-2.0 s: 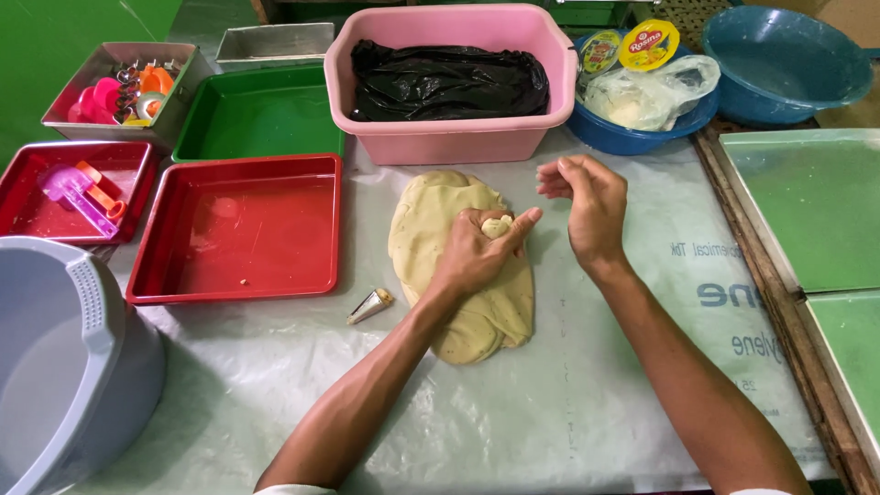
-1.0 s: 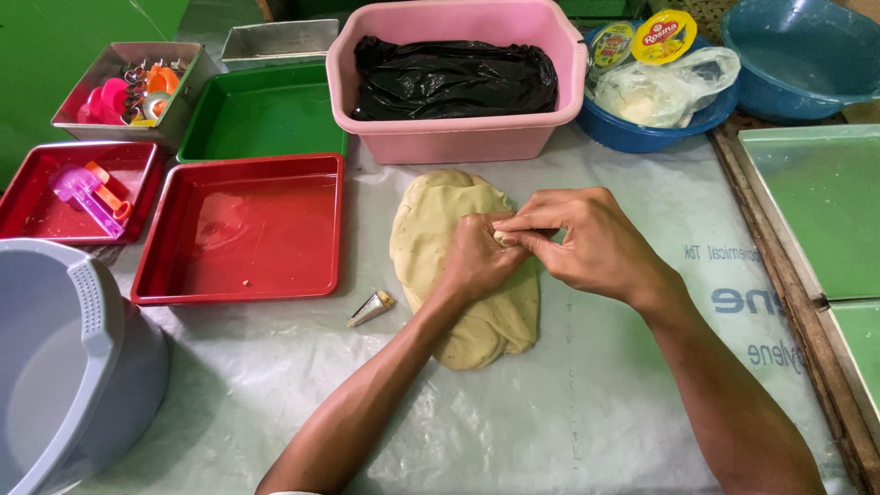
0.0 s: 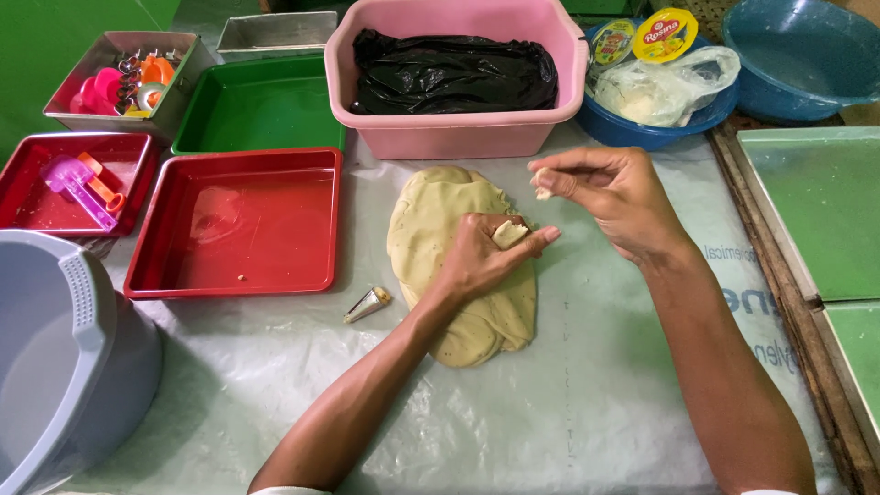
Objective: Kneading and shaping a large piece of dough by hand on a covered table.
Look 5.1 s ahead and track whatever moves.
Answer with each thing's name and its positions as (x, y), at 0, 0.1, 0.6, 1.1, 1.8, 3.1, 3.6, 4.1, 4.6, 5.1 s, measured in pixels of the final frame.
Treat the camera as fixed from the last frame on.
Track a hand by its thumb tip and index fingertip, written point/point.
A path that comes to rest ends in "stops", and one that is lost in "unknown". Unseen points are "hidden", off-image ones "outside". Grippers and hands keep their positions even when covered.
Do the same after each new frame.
small ball of dough: (509, 234) (504, 231) (496, 233) (492, 239) hidden (489, 209) (483, 223) (473, 209) (503, 220) (537, 231)
left hand: (553, 234)/(533, 260) (538, 228)/(529, 260) (516, 230)/(527, 206) (488, 205)/(519, 224) (495, 177)/(498, 163) (532, 192)/(539, 182) (512, 190)/(511, 250) (498, 173)/(499, 237) (472, 146)/(520, 185) (462, 171)/(514, 173)
right hand: (539, 180)/(538, 162) (544, 173)/(540, 156) (498, 222)/(502, 216) (493, 243)/(499, 234) (491, 246)/(490, 191) (488, 217)/(519, 145) (548, 179)/(509, 163) (511, 203)/(497, 171) (518, 188)/(506, 208) (499, 206)/(502, 246)

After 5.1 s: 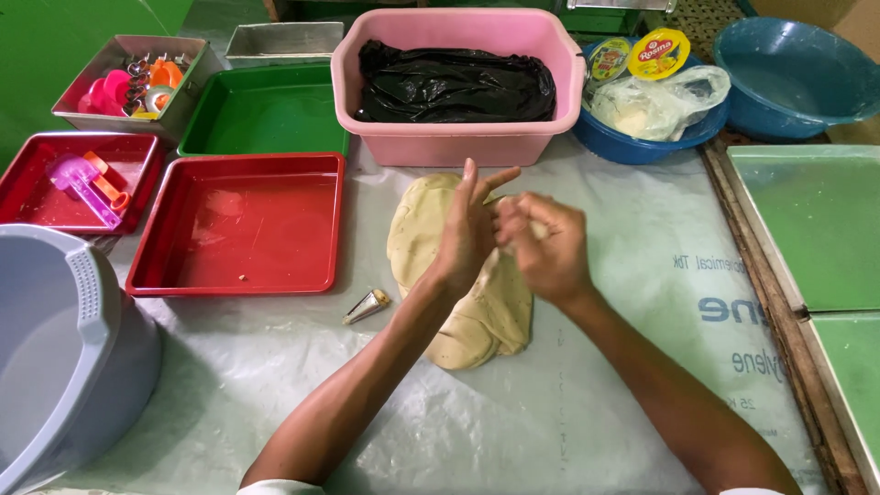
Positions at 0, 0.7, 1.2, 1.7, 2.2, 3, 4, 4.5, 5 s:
small ball of dough: (538, 230) (484, 224) (544, 230) (555, 232) (552, 234) (549, 236) hidden hidden (546, 227)
left hand: (466, 170)/(516, 175) (443, 165)/(471, 118) (559, 291)/(537, 148) (593, 276)/(530, 169) (515, 217)/(474, 145) (588, 258)/(529, 161) (493, 182)/(458, 115) (614, 309)/(569, 177) (577, 237)/(519, 171)
right hand: (502, 205)/(504, 244) (489, 227)/(498, 171) (551, 239)/(547, 172) (628, 145)/(571, 93) (547, 187)/(505, 149) (611, 164)/(529, 137) (518, 214)/(481, 196) (589, 174)/(519, 149) (654, 152)/(560, 101)

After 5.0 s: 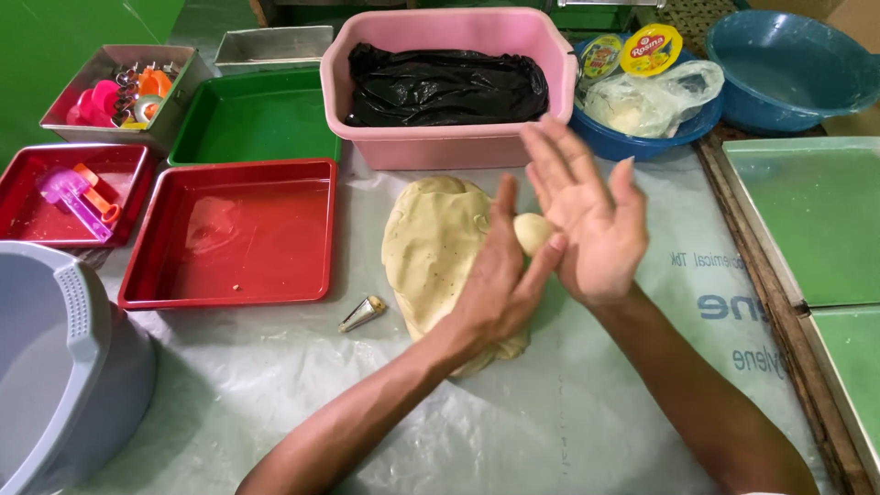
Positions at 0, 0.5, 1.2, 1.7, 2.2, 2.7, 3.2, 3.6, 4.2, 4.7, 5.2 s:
small ball of dough: (532, 232) (491, 202) (490, 223) (497, 228) (499, 233) (500, 231) (504, 202) (498, 220) (499, 238) (507, 228) (510, 238)
left hand: (564, 242)/(505, 175) (505, 199)/(477, 166) (509, 207)/(481, 171) (507, 219)/(484, 173) (512, 231)/(499, 175) (516, 243)/(495, 170) (485, 184)/(492, 173) (495, 207)/(491, 167) (514, 232)/(485, 165) (524, 250)/(487, 165) (515, 238)/(492, 177)
right hand: (636, 157)/(542, 106) (498, 224)/(487, 172) (477, 255)/(470, 197) (474, 254)/(470, 195) (472, 259)/(476, 208) (478, 253)/(475, 208) (501, 212)/(494, 178) (478, 248)/(485, 176) (476, 254)/(484, 208) (486, 227)/(481, 207) (483, 247)/(484, 215)

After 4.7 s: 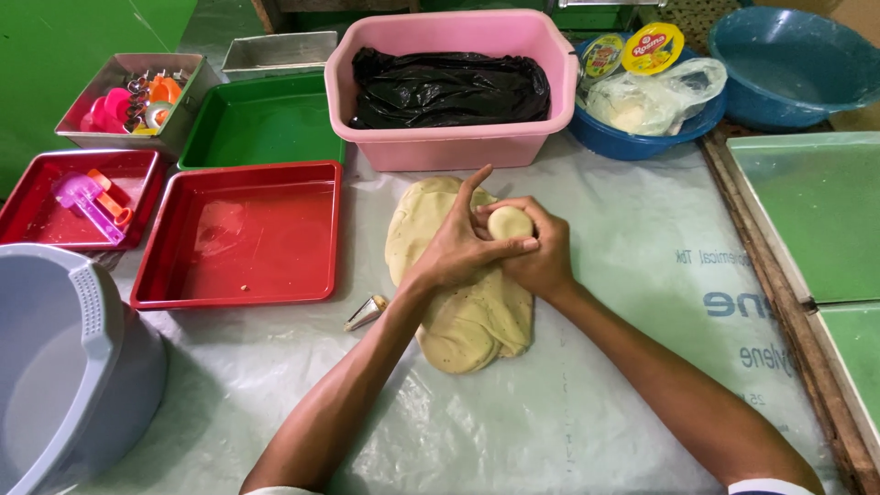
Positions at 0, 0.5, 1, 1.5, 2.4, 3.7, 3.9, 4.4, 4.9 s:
small ball of dough: (509, 226) (512, 236) (512, 239) (509, 227) (511, 243) (483, 240) (489, 232) (489, 236) (483, 238)
left hand: (526, 248)/(489, 163) (517, 236)/(495, 176) (519, 233)/(496, 173) (510, 217)/(498, 174) (505, 219)/(494, 180) (510, 230)/(509, 184) (524, 259)/(510, 185) stops
right hand: (488, 225)/(483, 205) (485, 244)/(486, 212) (486, 250)/(484, 220) (482, 244)/(490, 202) (475, 251)/(486, 219) (479, 258)/(475, 213) (490, 239)/(486, 211) (497, 235)/(478, 220) (484, 239)/(471, 221)

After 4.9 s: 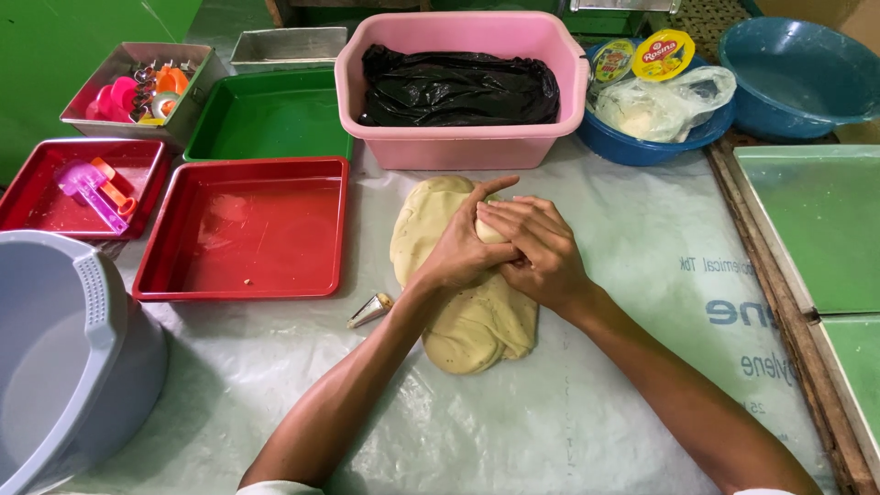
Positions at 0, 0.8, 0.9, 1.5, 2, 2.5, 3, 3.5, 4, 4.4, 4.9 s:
small ball of dough: (490, 230) (501, 222) (501, 223) (494, 225) (504, 229) (506, 237) (515, 240) (513, 229) (514, 238) (528, 227) (522, 226)
left hand: (526, 254)/(515, 178) (513, 223)/(509, 180) (510, 220)/(509, 180) (497, 213)/(500, 173) (512, 221)/(504, 174) (522, 231)/(505, 172) (515, 223)/(500, 172) (517, 226)/(506, 171) (510, 215)/(505, 176) (527, 235)/(511, 170) (532, 241)/(513, 170)
right hand: (491, 231)/(478, 212) (491, 226)/(490, 197) (488, 233)/(490, 199) (475, 245)/(488, 205) (485, 247)/(486, 206) (488, 247)/(484, 210) (489, 247)/(484, 212) (486, 250)/(487, 196) (476, 249)/(488, 207) (494, 235)/(504, 211) (497, 239)/(500, 214)

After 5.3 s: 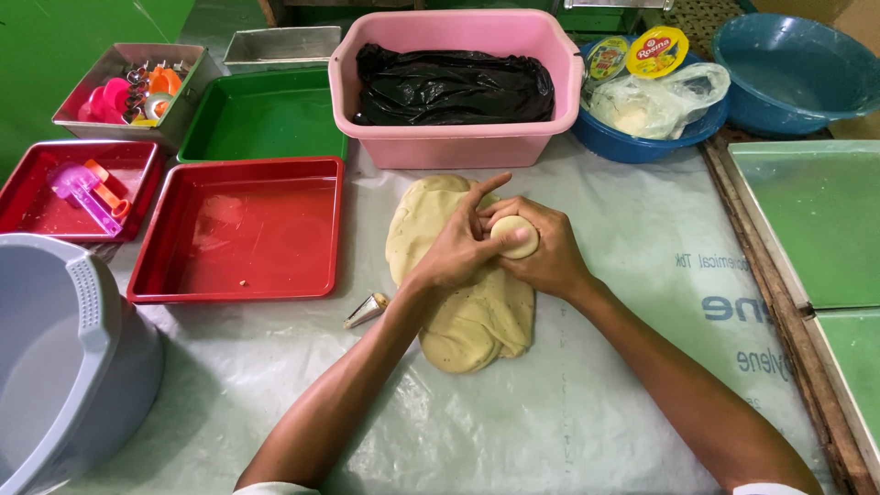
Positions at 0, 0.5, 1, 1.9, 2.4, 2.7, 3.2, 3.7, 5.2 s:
right hand: (493, 251)/(486, 226) (479, 257)/(480, 227) (477, 257)/(483, 232) (496, 248)/(487, 210) (482, 258)/(480, 225) (487, 246)/(490, 226) (489, 248)/(483, 217) (497, 247)/(488, 206) (475, 253)/(476, 215)

